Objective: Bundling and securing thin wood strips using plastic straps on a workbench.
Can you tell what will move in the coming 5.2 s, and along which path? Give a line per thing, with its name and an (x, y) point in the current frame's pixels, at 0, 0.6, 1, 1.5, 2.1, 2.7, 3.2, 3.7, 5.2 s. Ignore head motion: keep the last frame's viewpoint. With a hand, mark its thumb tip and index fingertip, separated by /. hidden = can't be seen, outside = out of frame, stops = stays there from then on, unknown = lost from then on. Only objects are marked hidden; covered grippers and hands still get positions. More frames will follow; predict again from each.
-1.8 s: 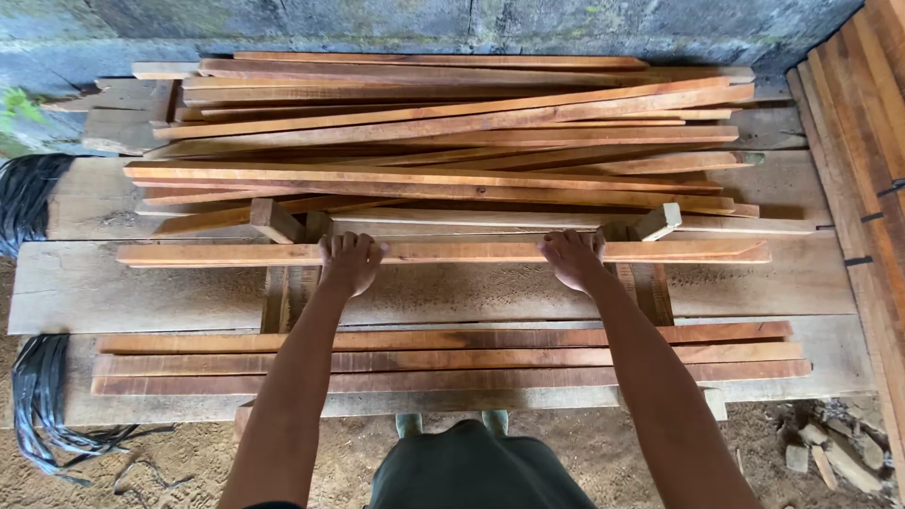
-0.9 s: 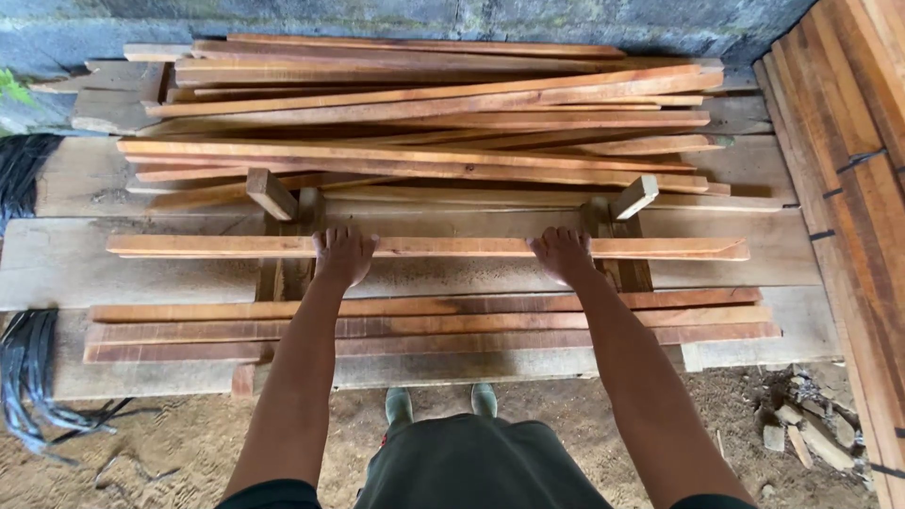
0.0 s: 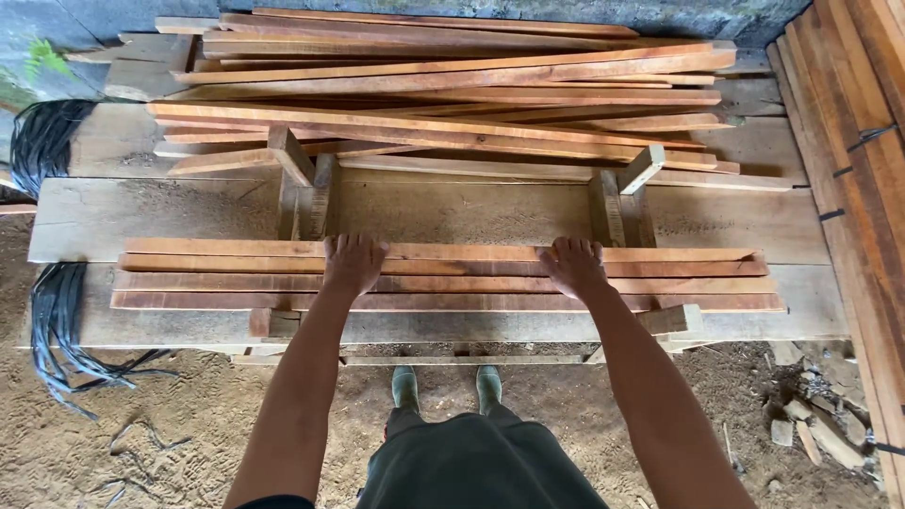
long orange wood strip: (441, 252) (452, 239) (441, 243) (388, 241) (313, 227) (321, 255) (279, 277) (142, 300) outside
bunch of reddish wood strips: (445, 284) (445, 284) (445, 284) (445, 284) (445, 284) (445, 284) (445, 284) (445, 284) (227, 299)
left hand: (378, 247)/(367, 252) (450, 258)/(439, 251) (441, 262)/(435, 253) (352, 250)/(347, 242) (341, 248)/(340, 239) (362, 267)/(350, 242) (369, 282)/(351, 246) (357, 282)/(359, 260) (111, 252)/(127, 228)
right hand: (539, 253)/(555, 254) (484, 260)/(499, 251) (489, 261)/(496, 248) (511, 256)/(523, 235) (514, 250)/(529, 240) (516, 255)/(528, 241) (486, 262)/(517, 236) (342, 272)/(368, 235) (286, 269)/(318, 239)

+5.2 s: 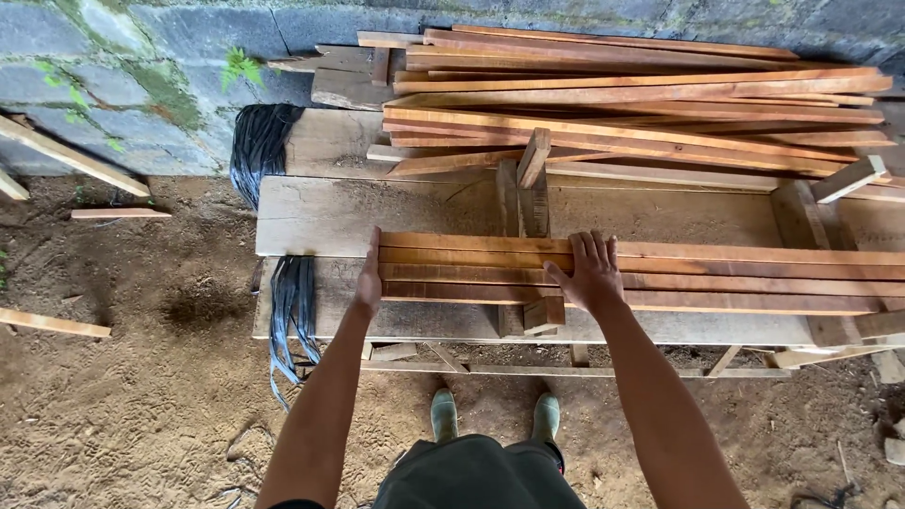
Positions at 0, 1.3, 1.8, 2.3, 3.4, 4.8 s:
black plastic strap: hidden hidden hidden (287, 275) (483, 226) (640, 208)
left hand: (373, 248)/(378, 227) (407, 265)/(397, 240) (308, 295)/(290, 298) (305, 274)/(303, 277) (479, 248)/(473, 246) (595, 196)/(607, 201)
right hand: (546, 268)/(572, 241) (446, 274)/(461, 241) (445, 277)/(460, 243) (444, 278)/(460, 242) (476, 220)/(460, 224) (741, 247)/(746, 225)

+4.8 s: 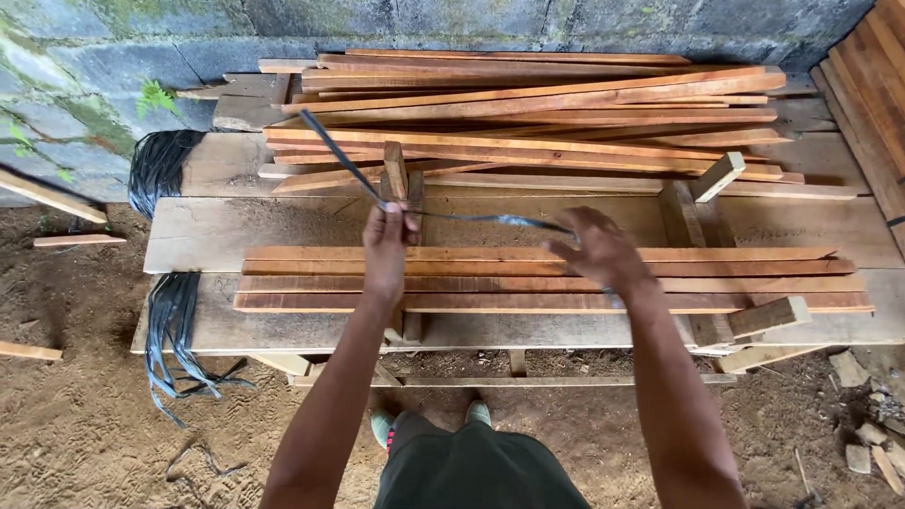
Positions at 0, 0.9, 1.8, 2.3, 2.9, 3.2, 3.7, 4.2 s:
black plastic strap: (441, 216) (513, 224) (483, 232) (468, 253) (461, 216) (467, 220) (472, 257) hidden
left hand: (391, 206)/(405, 211) (500, 247)/(507, 247) (466, 252)/(463, 251) (438, 250)/(436, 249) (426, 217)/(420, 220) (429, 223)/(425, 224) (460, 318)/(459, 322) (461, 350)/(461, 340)
right hand: (545, 250)/(556, 228) (544, 169)/(527, 187) (490, 241)/(519, 197) (473, 258)/(473, 254) (484, 229)/(478, 215) (483, 226)/(479, 218) (490, 251)/(494, 252) (480, 268)/(484, 272)

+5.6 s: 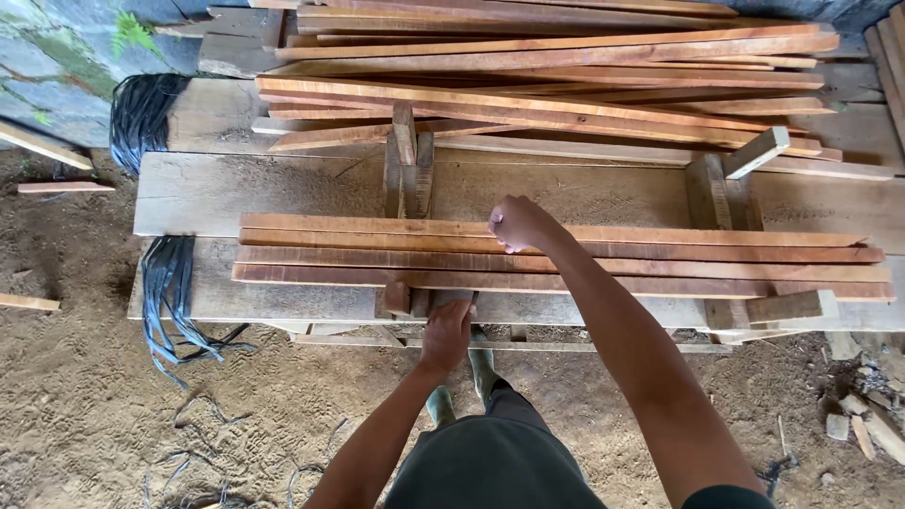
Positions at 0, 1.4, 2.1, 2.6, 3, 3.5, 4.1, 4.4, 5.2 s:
black plastic strap: (474, 300) (448, 244) (457, 223) (455, 217) (450, 220) (458, 224) (458, 216) (451, 222) (449, 218)
left hand: (472, 312)/(473, 309) (425, 185)/(445, 201) (454, 184)/(468, 183) (459, 180)/(447, 180) (460, 194)/(447, 185) (459, 201)/(459, 201) (464, 201)/(464, 197) (459, 199)/(457, 195) (452, 188)/(448, 189)
right hand: (497, 231)/(497, 235) (471, 189)/(457, 192) (462, 191)/(457, 199) (466, 192)/(461, 185) (465, 188)/(462, 185) (472, 182)/(471, 175) (460, 189)/(456, 180) (452, 170)/(454, 162) (459, 173)/(454, 166)

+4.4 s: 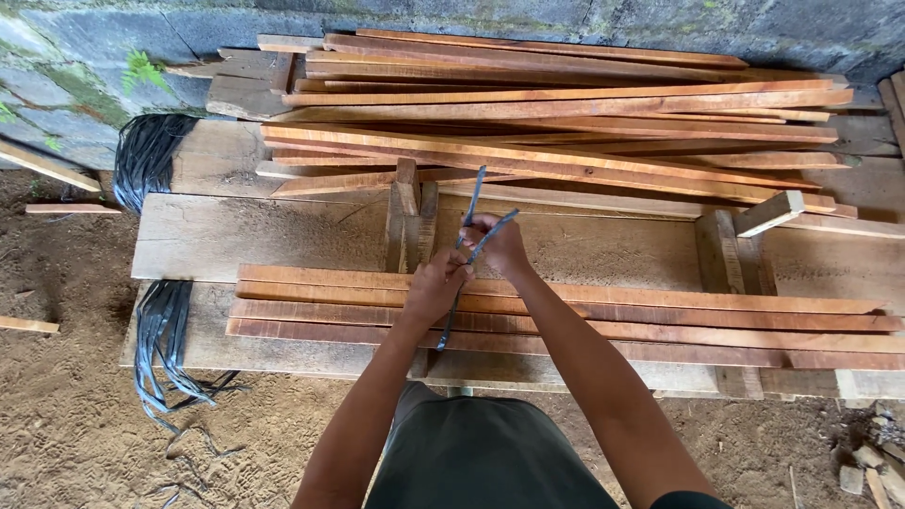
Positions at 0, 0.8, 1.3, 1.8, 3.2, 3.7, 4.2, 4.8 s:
right hand: (461, 235)/(463, 225) (468, 237)/(463, 228) (468, 236)/(468, 231) (474, 261)/(469, 254) (481, 271)/(479, 261) (469, 242)/(472, 242) (486, 231)/(485, 237) (477, 252)/(475, 240)

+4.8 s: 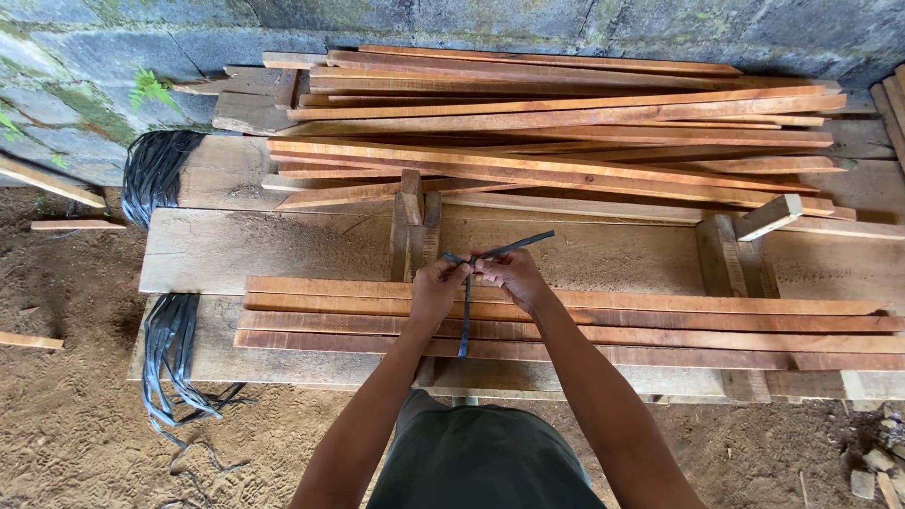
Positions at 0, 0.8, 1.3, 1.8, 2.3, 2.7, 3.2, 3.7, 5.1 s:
left hand: (466, 264)/(467, 266) (458, 270)/(454, 269) (456, 284)/(441, 290) (453, 271)/(451, 284) (442, 278)/(462, 303) (443, 288)/(455, 314) (444, 278)/(452, 304) (444, 278)/(451, 302) (446, 287)/(453, 311)
right hand: (477, 264)/(476, 251) (475, 264)/(473, 259) (477, 273)/(479, 273) (479, 245)/(472, 249) (468, 239)/(478, 244) (464, 231)/(472, 242) (460, 232)/(461, 247) (458, 241)/(460, 257) (460, 241)/(461, 259)

